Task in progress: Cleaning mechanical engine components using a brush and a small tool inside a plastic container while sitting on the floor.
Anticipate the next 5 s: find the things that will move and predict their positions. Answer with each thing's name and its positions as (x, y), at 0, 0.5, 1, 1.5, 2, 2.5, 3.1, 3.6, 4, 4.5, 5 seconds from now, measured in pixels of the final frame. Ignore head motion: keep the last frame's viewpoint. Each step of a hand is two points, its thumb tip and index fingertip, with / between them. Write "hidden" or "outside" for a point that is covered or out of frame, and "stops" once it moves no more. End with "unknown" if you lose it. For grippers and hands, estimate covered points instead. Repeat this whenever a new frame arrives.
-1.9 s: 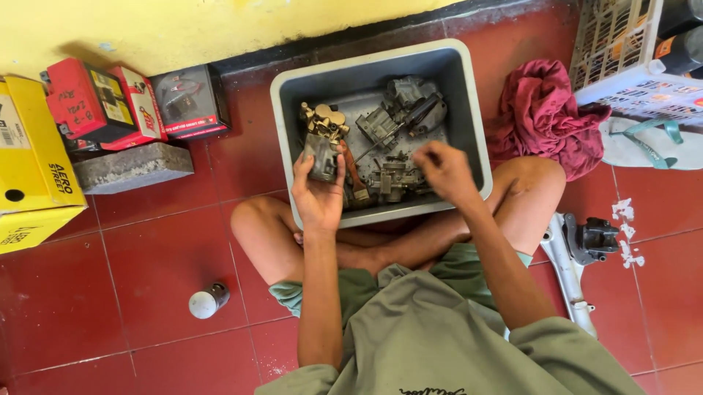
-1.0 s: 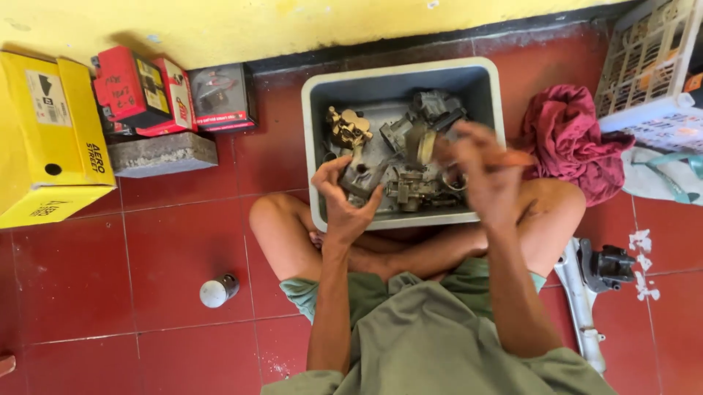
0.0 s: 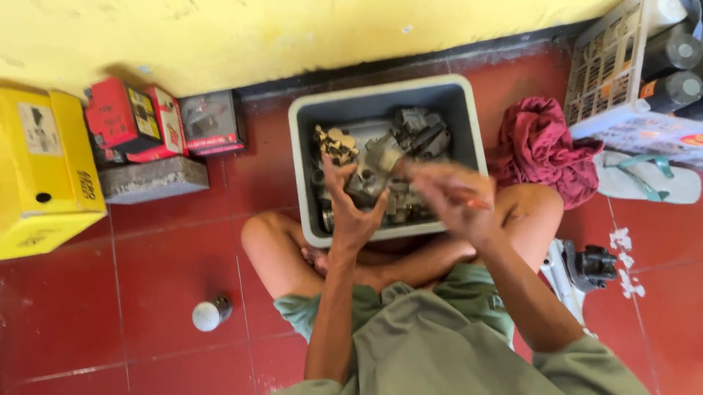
grey metal piston: (366, 185) (364, 172) (358, 169) (375, 170) (353, 173) (360, 176) (361, 159) (364, 164) (372, 177) (373, 177) (367, 173)
paintbrush with orange-tipped wooden handle: (423, 176) (412, 157) (374, 202) (428, 149) (391, 192) (394, 195) (443, 165) (431, 162) (430, 161) (419, 173) (411, 179)
left hand: (383, 188)/(327, 150) (342, 168)/(344, 141) (349, 165)/(352, 145) (362, 173)/(342, 146) (360, 177)/(350, 158) (392, 194)/(343, 149) (365, 165)/(349, 133) (381, 180)/(352, 132) (379, 180)/(369, 147) (383, 183)/(365, 140) (350, 178)/(345, 150)
right hand: (405, 183)/(400, 171) (407, 169)/(409, 164) (371, 206)/(368, 194) (424, 162)/(414, 149) (397, 201)/(384, 184) (431, 233)/(389, 204) (425, 165)/(431, 159) (427, 156)/(429, 156) (412, 159)/(419, 158) (406, 171)/(415, 166) (409, 179)/(413, 173)

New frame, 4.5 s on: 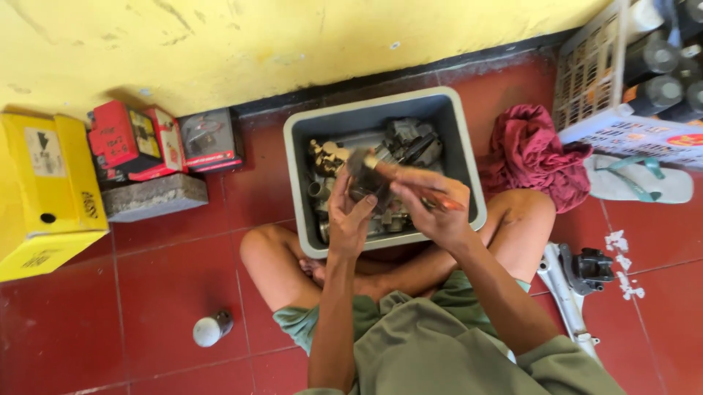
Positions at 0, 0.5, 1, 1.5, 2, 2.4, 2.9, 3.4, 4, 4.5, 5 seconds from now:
grey metal piston: (367, 189) (362, 185) (363, 182) (348, 179) (350, 181) (366, 181) (355, 191) (353, 193) (353, 180) (363, 183) (359, 182)
paintbrush with orange-tipped wooden handle: (405, 182) (398, 187) (431, 177) (416, 195) (408, 199) (409, 164) (385, 214) (385, 215) (395, 207) (414, 186) (390, 222)
left hand: (376, 194)/(358, 153) (345, 191)/(340, 163) (343, 179)/(356, 171) (326, 175)/(337, 162) (332, 176)/(323, 154) (386, 195)/(343, 154) (383, 196)/(341, 159) (376, 195)/(337, 161) (374, 194)/(351, 170) (383, 205)/(342, 165) (346, 186)/(337, 169)
right hand: (397, 182)/(405, 176) (401, 189)/(404, 183) (420, 188)/(423, 185) (416, 196)/(420, 190) (404, 201)/(405, 193) (400, 176)/(402, 168) (395, 218)/(373, 203) (412, 274)/(367, 211) (409, 228)/(376, 202) (410, 187)/(392, 175) (372, 203)/(357, 209)

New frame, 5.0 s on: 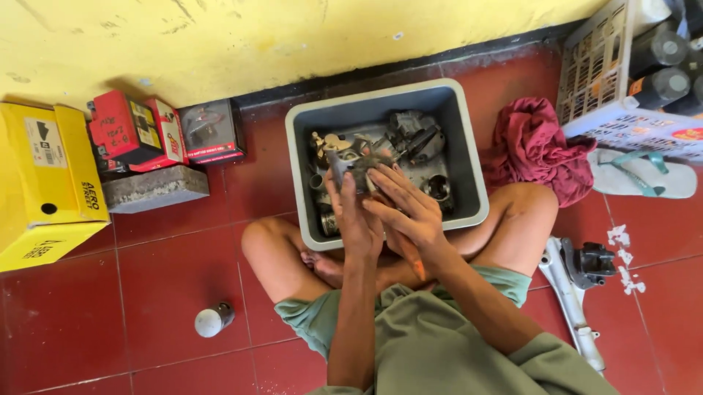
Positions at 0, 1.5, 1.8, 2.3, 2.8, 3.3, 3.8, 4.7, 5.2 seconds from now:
grey metal piston: (361, 177) (336, 174) (354, 178) (357, 180) (345, 186) (380, 203) (338, 189) (363, 188) (358, 194)
paintbrush with orange-tipped wooden handle: (393, 217) (410, 199) (425, 186) (438, 214) (420, 228) (437, 228) (490, 208) (432, 178) (429, 228)
left hand: (348, 181)/(339, 164) (319, 176)/(313, 157) (333, 178)/(340, 158) (328, 181)/(356, 164) (352, 207)/(309, 172) (410, 220)/(336, 206) (326, 203)/(303, 174) (339, 183)/(354, 161) (331, 181)/(344, 177)
right hand: (375, 198)/(360, 204) (392, 205)/(380, 209) (405, 178)/(402, 179) (426, 209)/(427, 205) (383, 216)/(378, 190) (405, 217)/(402, 180) (499, 178)/(433, 176) (407, 183)/(405, 176) (396, 204)/(389, 191)

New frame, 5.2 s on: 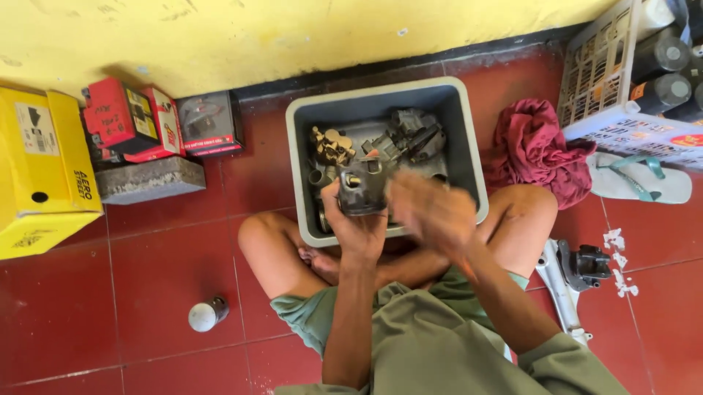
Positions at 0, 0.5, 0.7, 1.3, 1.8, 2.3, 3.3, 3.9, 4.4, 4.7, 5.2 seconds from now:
paintbrush with orange-tipped wooden handle: (434, 225) (440, 216) (436, 216) (485, 169) (401, 211) (403, 205) (413, 204) (413, 201) (399, 209) (407, 200) (396, 204)
left hand: (334, 173)/(347, 170) (338, 170)/(355, 174) (336, 173)/(353, 173) (320, 168)/(342, 165) (337, 174)/(348, 169) (346, 173)/(352, 170) (338, 170)/(352, 170) (334, 167)/(345, 169) (341, 170)/(351, 171) stops
right hand: (401, 200)/(394, 186) (413, 204)/(400, 194) (423, 200)/(406, 195) (514, 144)/(475, 158) (388, 223)/(370, 203) (385, 210)/(376, 201) (397, 206)/(402, 203) (397, 203)/(393, 205) (389, 214)/(380, 208) (392, 204)/(389, 201) (383, 207)/(373, 198)

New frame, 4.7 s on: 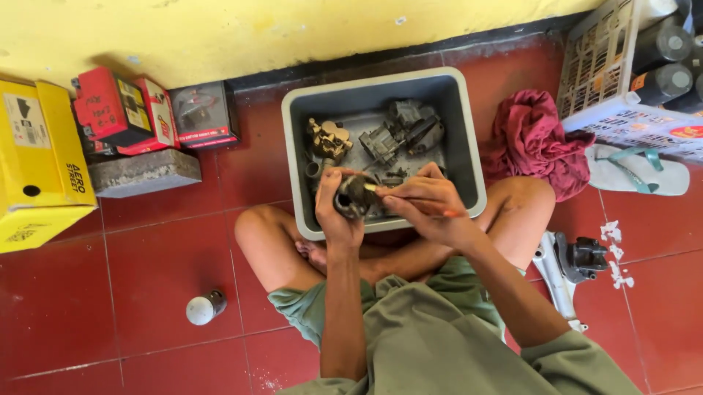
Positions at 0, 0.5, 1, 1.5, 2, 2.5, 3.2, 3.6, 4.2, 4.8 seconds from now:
grey metal piston: (355, 196) (355, 193) (362, 176) (362, 177) (353, 174) (352, 178) (351, 179) (354, 178) (362, 171) (357, 204)
paintbrush with orange-tipped wooden handle: (403, 199) (393, 202) (418, 205) (422, 171) (427, 170) (400, 201) (397, 196) (426, 174) (443, 171) (404, 205)
left hand: (335, 172)/(346, 177) (336, 170)/(348, 172) (337, 162)/(350, 160) (336, 163)/(344, 173) (323, 164)/(347, 166) (331, 171)/(350, 171) (326, 170)/(351, 171) (329, 172)/(357, 171) (335, 162)/(354, 152) (343, 188)/(346, 156)
right hand: (389, 202)/(385, 199) (379, 206)/(369, 197) (399, 203)/(396, 191) (406, 180)/(401, 164) (423, 172)/(421, 172) (392, 198)/(388, 190) (391, 197)/(386, 188) (412, 181)/(412, 169) (429, 171)/(434, 160) (390, 213)/(388, 195)

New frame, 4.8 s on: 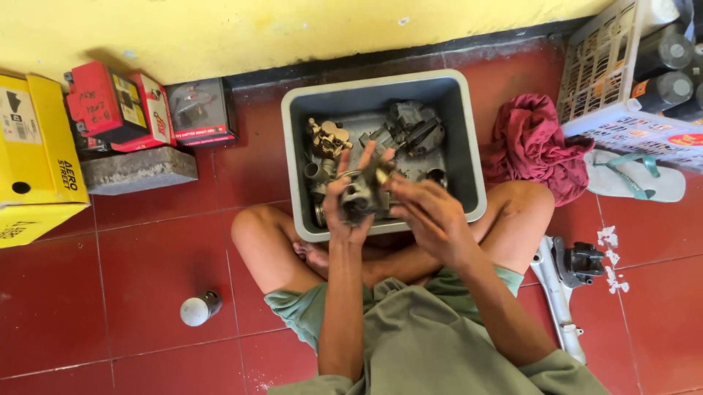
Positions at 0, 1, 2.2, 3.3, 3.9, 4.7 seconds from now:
grey metal piston: (359, 197) (359, 197) (353, 182) (351, 179) (361, 171) (367, 170)
paintbrush with orange-tipped wooden handle: (409, 201) (398, 182) (378, 213) (403, 196) (405, 185) (417, 186)
left hand: (345, 181)/(348, 147) (347, 189)/(336, 154) (334, 180)/(342, 146) (320, 161)/(350, 153) (336, 162)/(358, 155) (350, 163)/(355, 153)
right hand: (394, 208)/(392, 189) (384, 188)/(385, 172) (374, 225)/(360, 206) (397, 210)/(387, 203) (399, 194)/(395, 187) (402, 179)/(405, 177)

